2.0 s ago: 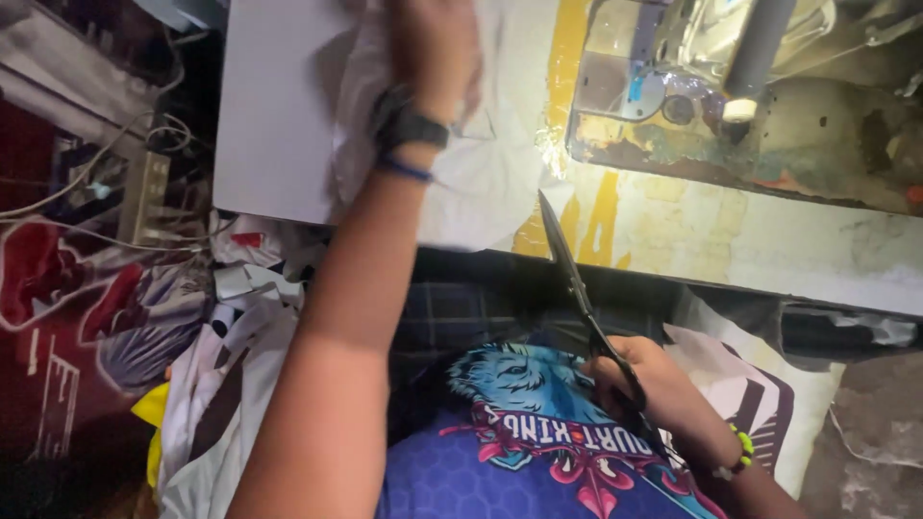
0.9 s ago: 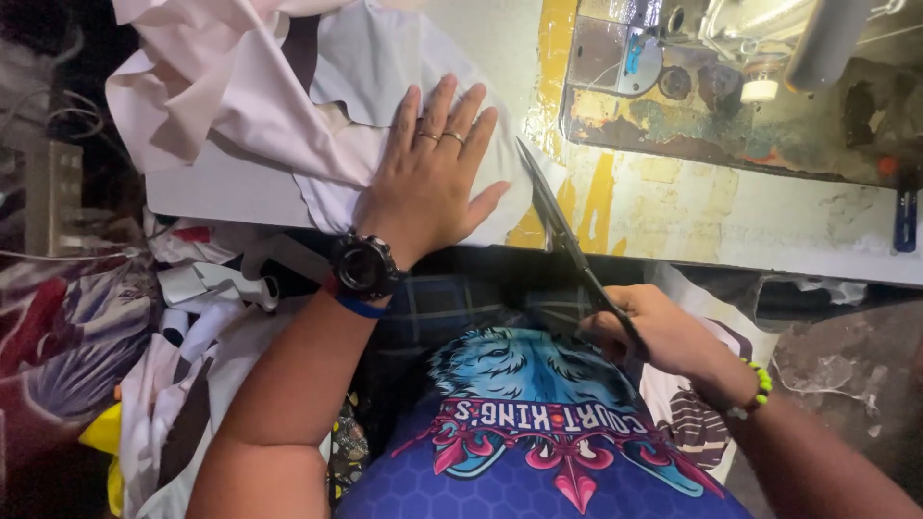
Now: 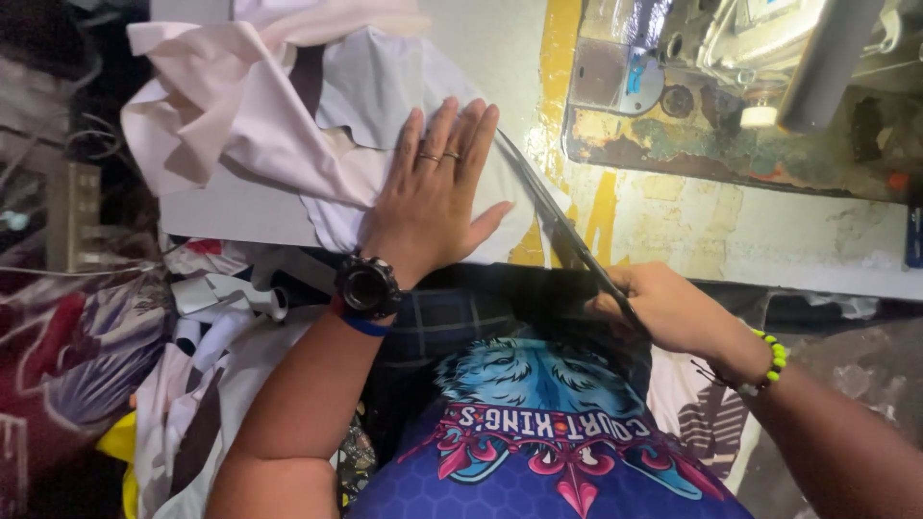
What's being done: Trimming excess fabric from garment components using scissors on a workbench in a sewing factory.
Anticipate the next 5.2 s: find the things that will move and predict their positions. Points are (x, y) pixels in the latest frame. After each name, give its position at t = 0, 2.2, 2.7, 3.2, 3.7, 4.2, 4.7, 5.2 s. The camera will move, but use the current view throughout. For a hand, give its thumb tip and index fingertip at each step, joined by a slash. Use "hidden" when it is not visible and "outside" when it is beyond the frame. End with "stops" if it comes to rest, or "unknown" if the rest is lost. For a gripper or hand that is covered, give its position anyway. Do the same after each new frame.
large black scissors: (577, 242) (581, 305) (597, 307) (609, 322) (588, 290) (622, 307) (617, 317) (603, 330)
white and pale pink garment: (332, 130) (361, 134) (344, 148) (372, 141) (356, 142) (368, 134) (375, 125) (375, 147)
left hand: (512, 208)/(489, 112) (411, 24)/outside (411, 69)/(409, 53) (414, 16)/outside (447, 98)/(420, 34) (501, 243)/(483, 127) (508, 232)/(495, 135) (489, 234)/(500, 158)
right hand: (591, 303)/(613, 321) (586, 369)/(619, 388) (595, 352)/(590, 375) (612, 371)/(607, 389) (603, 356)/(618, 372) (636, 371)/(651, 385) (633, 387)/(646, 403) (616, 405)/(632, 422)

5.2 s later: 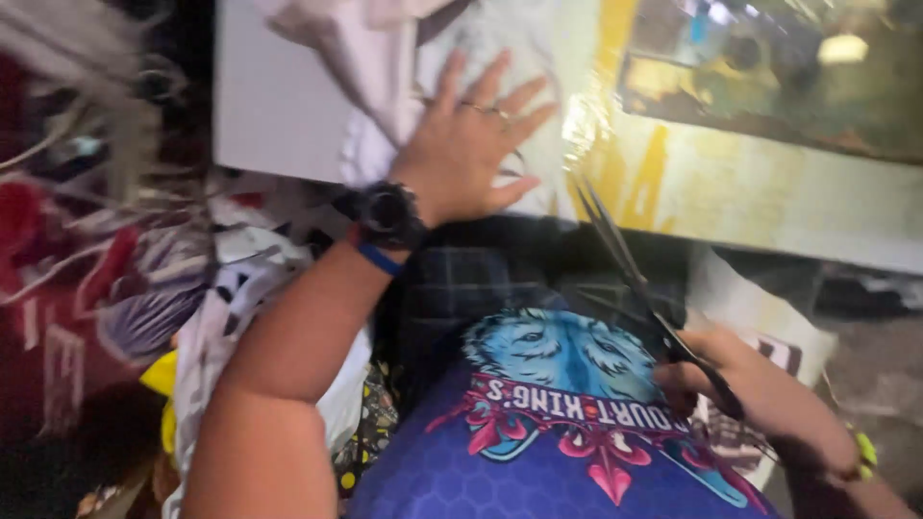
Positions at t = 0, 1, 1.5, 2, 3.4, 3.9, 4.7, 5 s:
large black scissors: (645, 297) (622, 307) (639, 308) (675, 305) (576, 255) (572, 217) (586, 228) (586, 225)
white and pale pink garment: (433, 87) (421, 100) (416, 71) (411, 69) (416, 93) (408, 71) (424, 75) (424, 66)
left hand: (538, 185)/(556, 105) (543, 188)/(551, 99) (542, 192)/(549, 100) (541, 192)/(546, 97) (543, 188)/(546, 81) (550, 191)/(533, 66) (516, 39)/outside (518, 38)/outside
right hand: (653, 373)/(668, 392) (626, 379)/(646, 399) (637, 372)/(649, 387) (674, 392)/(678, 391) (564, 320)/(582, 341) (561, 284)/(579, 311) (576, 279)/(585, 312) (569, 273)/(590, 315)

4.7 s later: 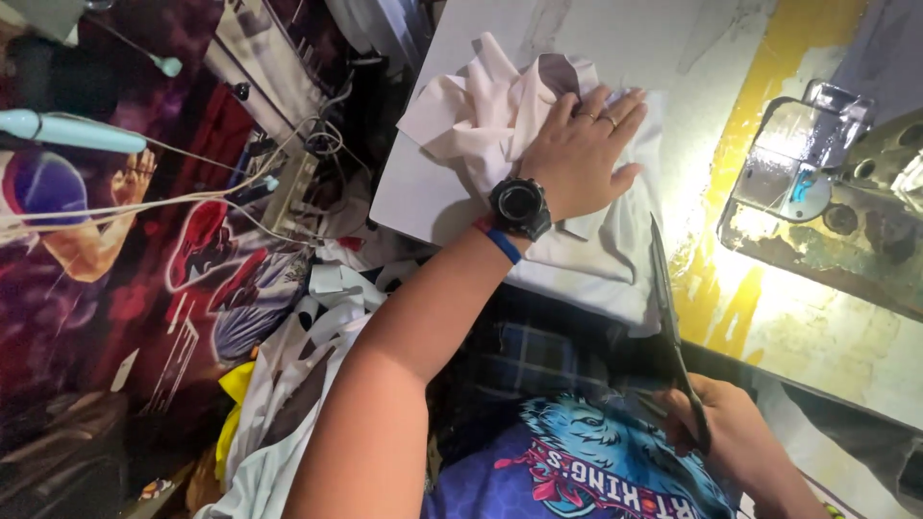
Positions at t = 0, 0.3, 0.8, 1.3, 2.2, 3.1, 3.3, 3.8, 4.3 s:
large black scissors: (675, 339) (676, 336) (683, 312) (674, 293) (673, 248) (665, 198) (659, 188) (755, 309) outside
white and pale pink garment: (548, 180) (552, 173) (547, 164) (540, 166) (536, 160) (540, 157) (535, 156) (533, 170) (550, 170)
left hand: (636, 169)/(641, 106) (639, 169)/(645, 104) (639, 171)/(648, 109) (635, 162)/(647, 104) (634, 165)/(633, 111) (632, 163)/(630, 113) (629, 170)/(629, 101) (635, 171)/(661, 113) (752, 235)/(739, 233)
right hand: (658, 385)/(665, 420) (653, 378)/(669, 424) (664, 378)/(677, 402) (655, 363)/(663, 383) (653, 306)/(662, 336) (654, 260)/(660, 293) (651, 254)/(659, 285) (733, 350)/(757, 401) (892, 407)/(890, 443)

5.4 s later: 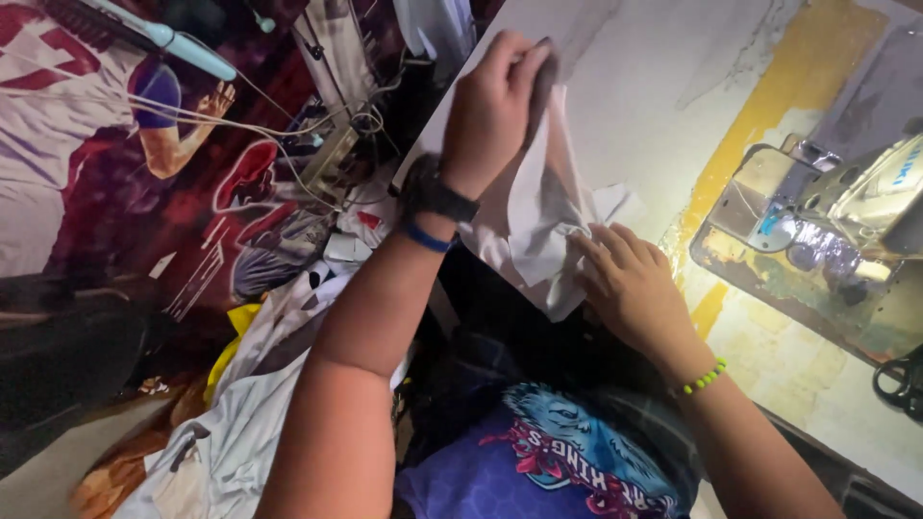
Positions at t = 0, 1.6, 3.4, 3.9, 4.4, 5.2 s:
white and pale pink garment: (541, 216) (533, 205) (574, 199) (568, 191) (573, 180) (610, 168)
left hand: (550, 48)/(547, 50) (562, 190)/(553, 141) (639, 158)/(646, 104) (576, 210)/(575, 155) unknown
right hand: (584, 284)/(578, 231) (615, 194)/(605, 179) (587, 372)/(616, 349) (596, 311)/(616, 265) (644, 262)/(643, 254) (667, 273)/(691, 230)

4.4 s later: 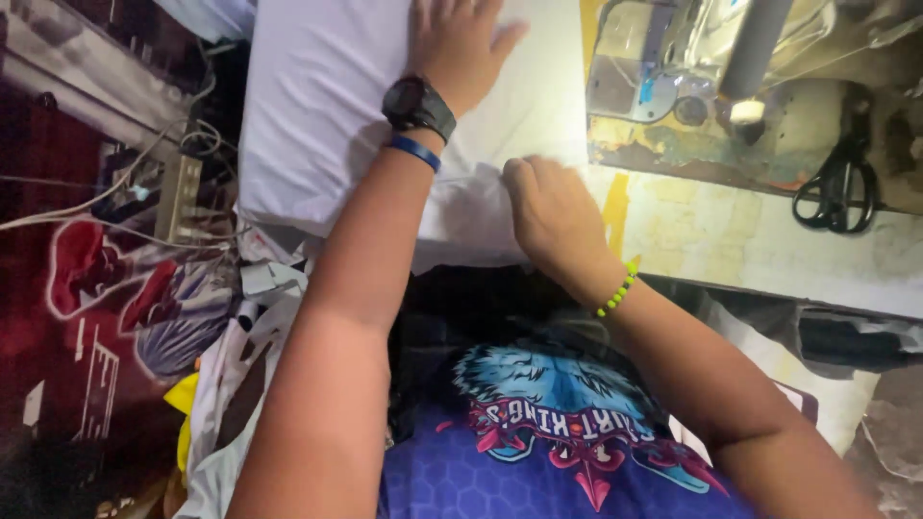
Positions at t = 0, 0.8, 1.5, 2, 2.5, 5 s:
white and pale pink garment: (418, 123) (450, 90) (440, 90) (435, 76) (425, 115) (455, 92)
right hand: (516, 187)/(512, 178) (545, 187)/(554, 129) (450, 174)/(477, 83) (454, 177)/(477, 98) (500, 174)/(554, 93) (522, 228)/(558, 148)

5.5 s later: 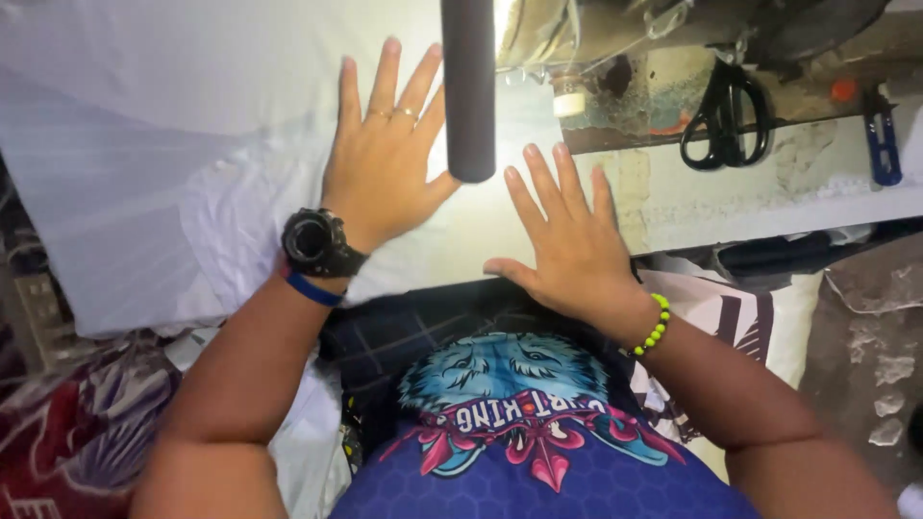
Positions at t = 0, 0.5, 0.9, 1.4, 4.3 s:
white and pale pink garment: (281, 151) (268, 162) (260, 159) (261, 157) (209, 253)
left hand: (472, 165)/(460, 72) (476, 168)/(454, 107) (458, 160)/(467, 95) (464, 142)/(476, 86) (350, 275)/(247, 186)
right hand: (485, 265)/(510, 170) (502, 147)/(511, 73) (506, 151)/(484, 107) (513, 136)/(497, 87) unknown

